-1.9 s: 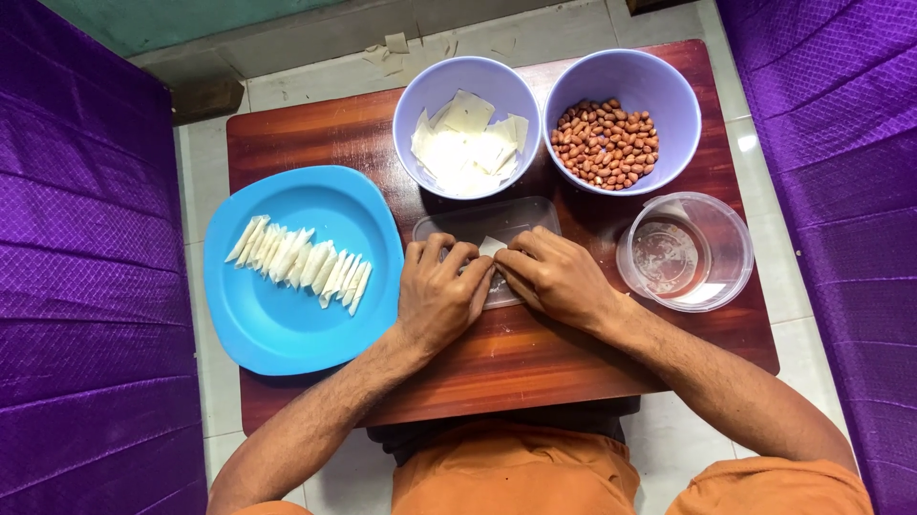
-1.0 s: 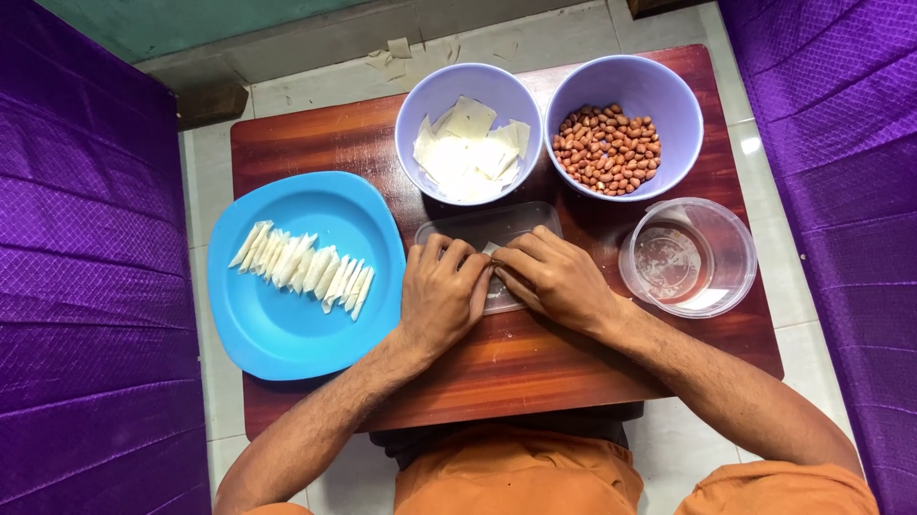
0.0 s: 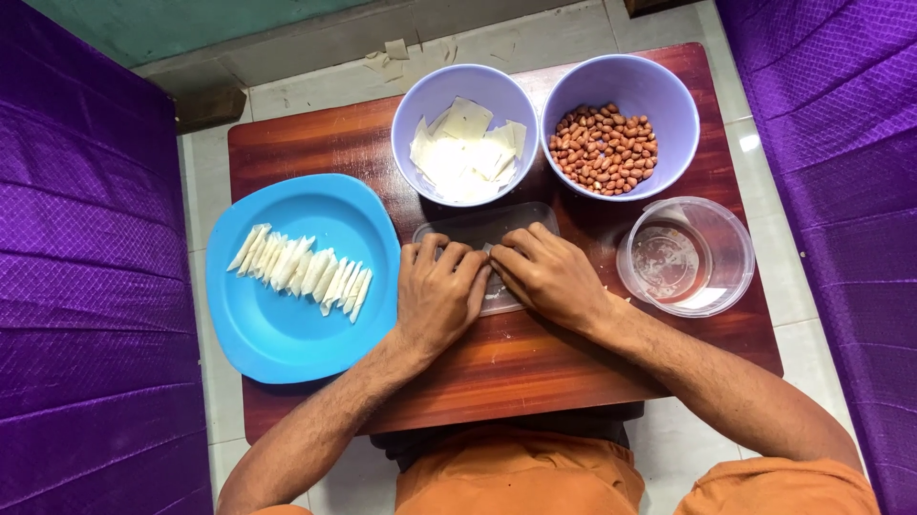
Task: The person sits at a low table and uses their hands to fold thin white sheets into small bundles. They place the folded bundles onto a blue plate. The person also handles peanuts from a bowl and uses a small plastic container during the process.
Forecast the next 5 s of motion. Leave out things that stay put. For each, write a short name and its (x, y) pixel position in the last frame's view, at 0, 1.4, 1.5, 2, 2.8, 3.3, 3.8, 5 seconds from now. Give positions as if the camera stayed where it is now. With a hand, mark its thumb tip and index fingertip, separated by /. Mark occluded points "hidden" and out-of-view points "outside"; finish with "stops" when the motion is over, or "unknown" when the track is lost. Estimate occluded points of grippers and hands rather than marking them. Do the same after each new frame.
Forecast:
thin white sheet rolled into a bundle: (487, 250) hidden hidden (501, 262) (496, 273) (475, 265) (488, 270) (477, 269)
left hand: (485, 264)/(483, 257) (483, 255)/(483, 248) (486, 258)/(485, 249) (499, 267)/(502, 263) (495, 285)/(494, 270) (485, 273)/(465, 236) (487, 282)/(479, 242) (491, 286)/(471, 237)
right hand: (501, 259)/(495, 250) (500, 253)/(496, 248) (497, 254)/(495, 249) (512, 260)/(508, 278) (507, 276)/(505, 267) (525, 280)/(518, 249) (626, 323)/(653, 216) (522, 281)/(504, 284)

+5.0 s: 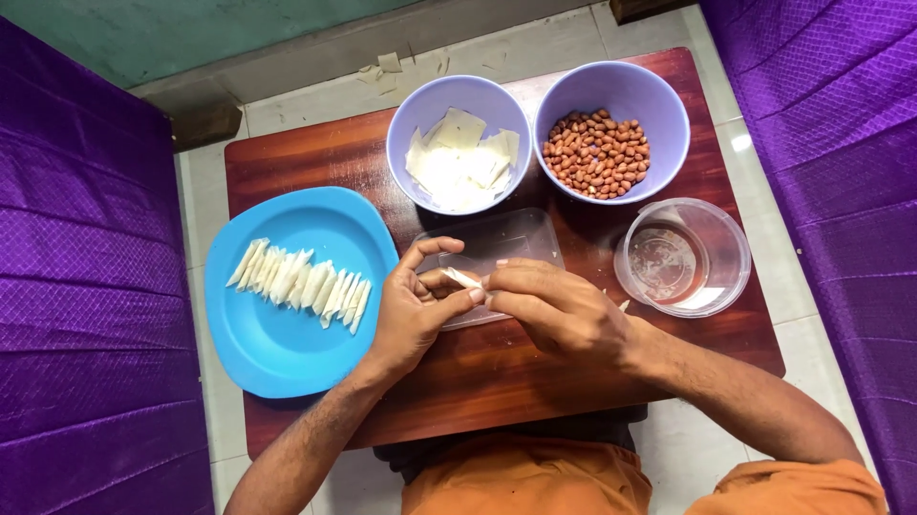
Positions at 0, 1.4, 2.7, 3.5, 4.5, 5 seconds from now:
thin white sheet rolled into a bundle: (464, 280) (464, 286) (472, 290) (488, 298) (493, 293) (499, 298)
left hand: (480, 296)/(459, 246) (481, 290)/(451, 239) (484, 296)/(465, 251) (493, 306)/(487, 277) (490, 294)/(476, 273) (491, 300)/(485, 287)
right hand: (508, 293)/(491, 296) (499, 282)/(491, 282) (492, 293)/(491, 287) (495, 296)/(503, 267) stops

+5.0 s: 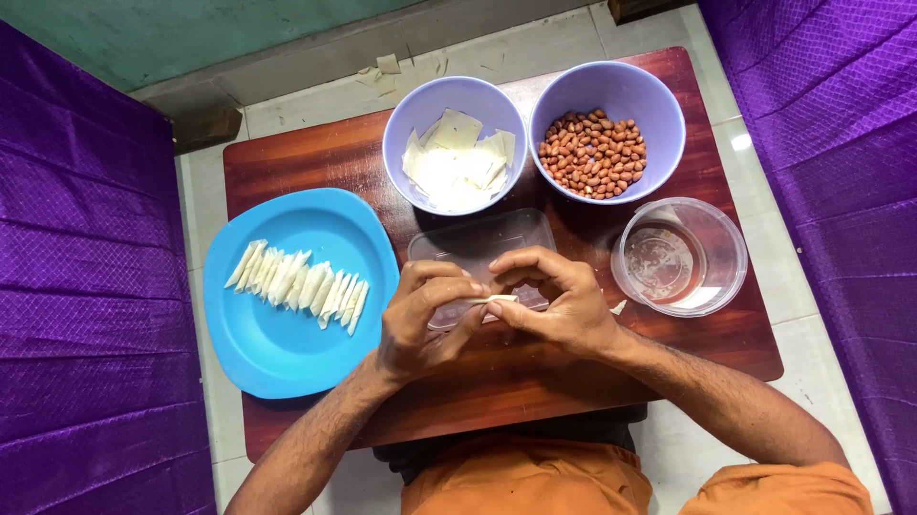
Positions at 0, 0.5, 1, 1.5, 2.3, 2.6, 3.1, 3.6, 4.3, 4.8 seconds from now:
thin white sheet rolled into a bundle: (494, 299) (484, 293) (489, 298) (488, 301) (375, 366) (315, 339) (320, 331) (325, 323) (354, 325) (354, 325)
left hand: (486, 301)/(480, 288) (488, 299)/(471, 270) (482, 297)/(474, 289) (487, 297)/(477, 286) (364, 376)/(360, 385) (303, 354)/(295, 355) (310, 332)/(304, 326) (328, 325)/(326, 320) (350, 316)/(342, 309) (393, 238)/(386, 232)
right hand: (495, 309)/(494, 267) (496, 303)/(496, 263) (495, 303)/(493, 264) (498, 301)/(494, 264) (418, 353)/(404, 343) (360, 318)/(344, 318) (344, 302)/(330, 300) (348, 294)/(348, 294) (389, 255)/(391, 254) (483, 201)/(445, 159)

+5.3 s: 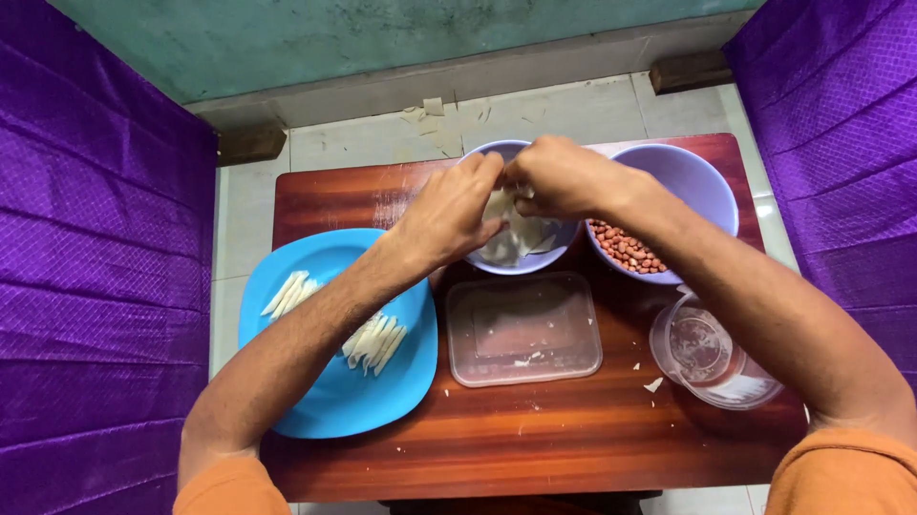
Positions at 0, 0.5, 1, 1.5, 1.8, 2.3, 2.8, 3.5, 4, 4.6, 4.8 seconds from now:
thin white square sheet: hidden (497, 179) (492, 171) (484, 184) (484, 172) (491, 197) (523, 210) (538, 270) (525, 322) (517, 333) (512, 320)
left hand: (495, 225)/(493, 187) (489, 202)/(491, 172) (475, 178)/(458, 184) (464, 183)/(462, 181) (467, 184)/(454, 191) (466, 205)/(454, 207) (517, 223)/(517, 208) (539, 283)/(536, 271) (515, 349)/(512, 314) (519, 359)/(514, 350) (518, 354)/(509, 333)
right hand: (526, 206)/(520, 197) (541, 192)/(541, 199) (547, 189)/(547, 192) (536, 196)/(533, 197) (525, 190)/(522, 192) (530, 192)/(537, 192) (551, 202)/(535, 196) (559, 260)/(547, 255) (548, 330)/(534, 321) (547, 325)/(534, 302) (628, 238)/(628, 242)

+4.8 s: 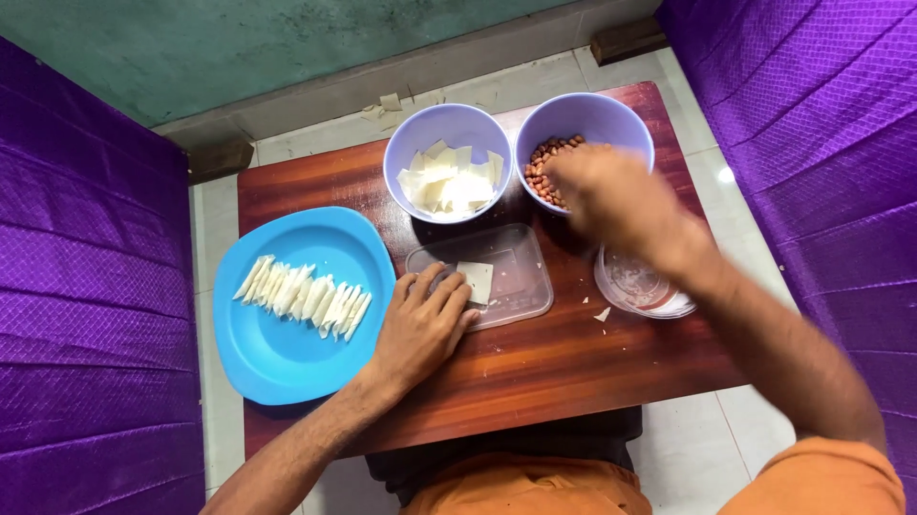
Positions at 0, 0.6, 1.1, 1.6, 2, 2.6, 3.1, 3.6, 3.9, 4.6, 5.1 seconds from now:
left hand: (478, 304)/(467, 287) (483, 302)/(470, 287) (546, 190)/(541, 172) (566, 196)/(575, 154) (562, 139)/(576, 138) (551, 159)/(562, 158) (550, 154)/(556, 151) (544, 163)/(544, 152) (536, 156)/(539, 153) (541, 162)/(539, 154) (542, 164)/(537, 155)
right hand: (563, 183)/(563, 186) (567, 165)/(560, 170) (581, 139)/(594, 135) (610, 141)/(612, 130) (593, 192)/(590, 191) (609, 146)/(606, 147) (608, 146)/(601, 152) (605, 153)/(605, 161) (596, 148)/(598, 158) (603, 122)/(598, 128) (581, 144)/(580, 151)

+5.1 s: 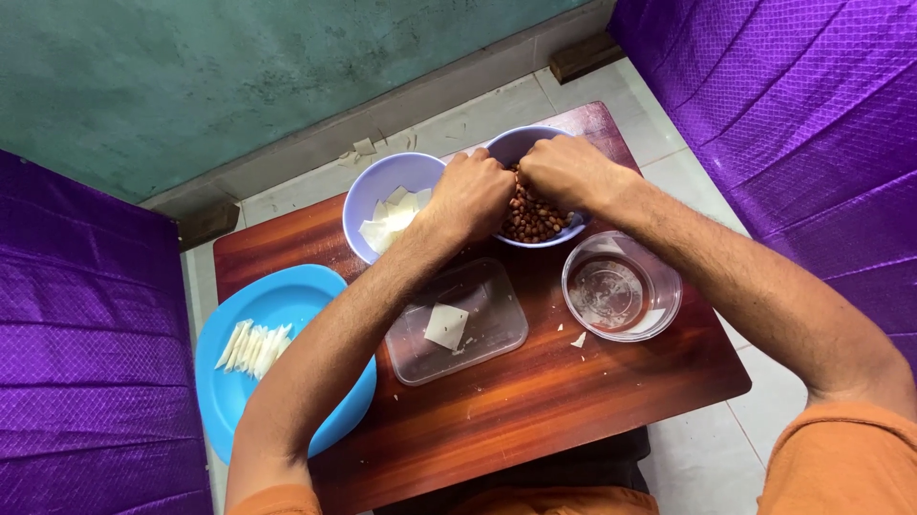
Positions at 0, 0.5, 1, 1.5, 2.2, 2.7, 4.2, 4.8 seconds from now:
thin white square sheet: (446, 326) (446, 326) (446, 326) (446, 326) (440, 327) (432, 312) (447, 331) (430, 324)
left hand: (502, 201)/(496, 192) (508, 206)/(503, 192) (462, 247)/(465, 229) (435, 351)/(431, 344) (435, 342)/(432, 341) (411, 319)/(421, 314) (429, 350)/(427, 349) (419, 326)/(424, 333)
right hand: (538, 177)/(539, 183) (535, 193)/(540, 197) (549, 193)/(542, 191) (480, 293)/(447, 296) (450, 323)/(438, 316) (450, 326)/(445, 319) (456, 311)/(449, 303) (448, 328)/(441, 327)

